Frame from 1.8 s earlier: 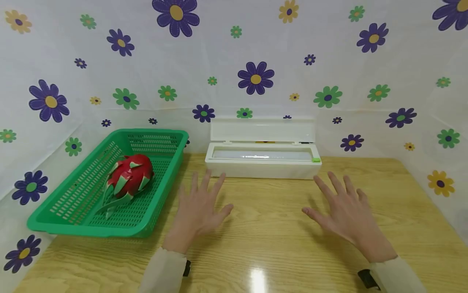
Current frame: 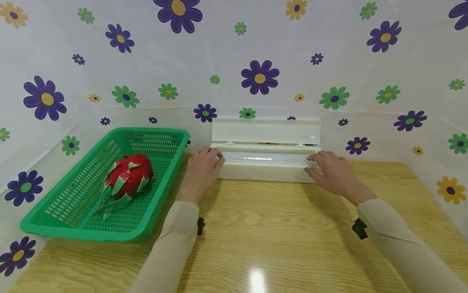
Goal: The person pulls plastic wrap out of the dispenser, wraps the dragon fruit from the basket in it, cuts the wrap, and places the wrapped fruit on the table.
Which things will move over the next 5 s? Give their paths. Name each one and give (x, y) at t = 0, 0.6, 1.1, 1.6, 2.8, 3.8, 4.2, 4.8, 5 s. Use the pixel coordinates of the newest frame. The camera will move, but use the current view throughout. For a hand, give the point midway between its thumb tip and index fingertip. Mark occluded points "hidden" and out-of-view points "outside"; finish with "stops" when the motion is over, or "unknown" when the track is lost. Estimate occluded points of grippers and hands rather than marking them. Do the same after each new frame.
left hand: (216, 157) (216, 149) (216, 147) (216, 148) (215, 147) (214, 147) (214, 145) (217, 147) (217, 149)
right hand: (295, 164) (291, 159) (295, 155) (294, 150) (294, 156) (296, 151) stops

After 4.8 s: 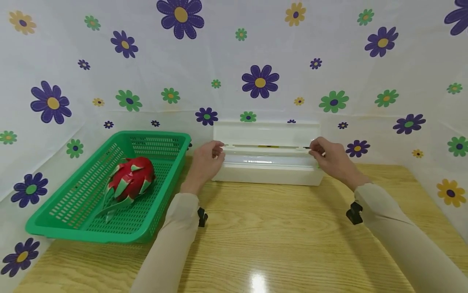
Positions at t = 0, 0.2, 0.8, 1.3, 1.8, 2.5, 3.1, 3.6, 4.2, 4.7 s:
left hand: (218, 150) (218, 151) (219, 150) (217, 147) (215, 145) (215, 141) (213, 138) (213, 136) stops
right hand: (298, 151) (298, 152) (299, 151) (303, 149) (305, 150) (307, 146) (307, 145) (308, 142) (309, 140) (309, 138)

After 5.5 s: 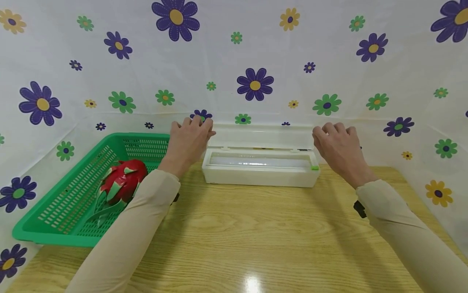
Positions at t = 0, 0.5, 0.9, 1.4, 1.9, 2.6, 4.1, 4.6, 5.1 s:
left hand: (204, 133) (204, 131) (204, 131) (204, 130) (204, 129) (203, 126) (201, 123) (200, 121) (199, 119)
right hand: (305, 137) (305, 136) (305, 136) (306, 135) (306, 133) (306, 130) (305, 121) stops

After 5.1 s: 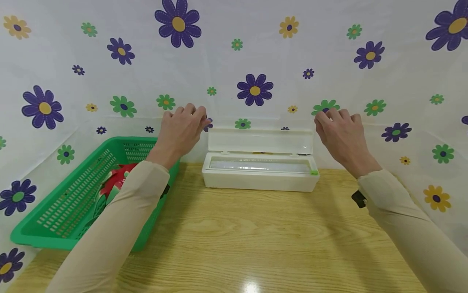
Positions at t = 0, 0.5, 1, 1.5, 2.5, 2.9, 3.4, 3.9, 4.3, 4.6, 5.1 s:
right hand: (306, 124) (307, 122) (308, 121) (309, 120) (310, 118) (311, 116) (312, 114) (312, 112) stops

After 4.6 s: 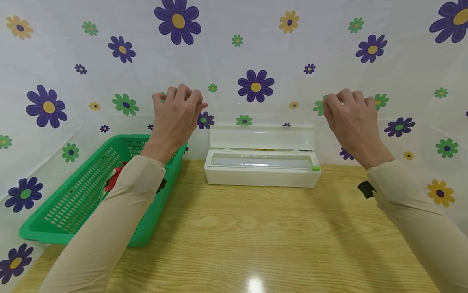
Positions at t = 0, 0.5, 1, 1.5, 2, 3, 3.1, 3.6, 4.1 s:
left hand: (197, 106) (197, 104) (197, 101) (196, 99) (196, 97) (194, 94) stops
right hand: (314, 107) (314, 105) (315, 103) (314, 100) (315, 98) (315, 95) stops

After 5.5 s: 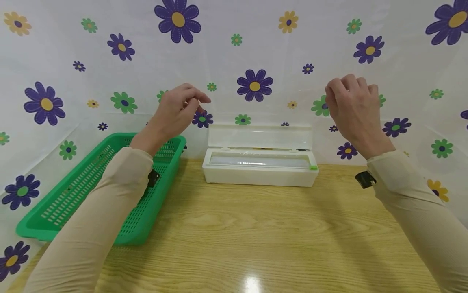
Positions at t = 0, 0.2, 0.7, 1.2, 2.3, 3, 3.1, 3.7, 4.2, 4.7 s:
clear plastic wrap: (263, 129) (264, 128) (264, 126) (264, 124) (264, 122) (264, 120) (264, 120) (264, 119) stops
left hand: (199, 103) (201, 103) (201, 95) (198, 92) (196, 85) (195, 80) (195, 79) (192, 77) (193, 74) (191, 71)
right hand: (315, 92) (315, 93) (316, 92) (318, 89) (320, 84) (324, 79) (324, 78) (325, 76) (328, 74) (330, 71)

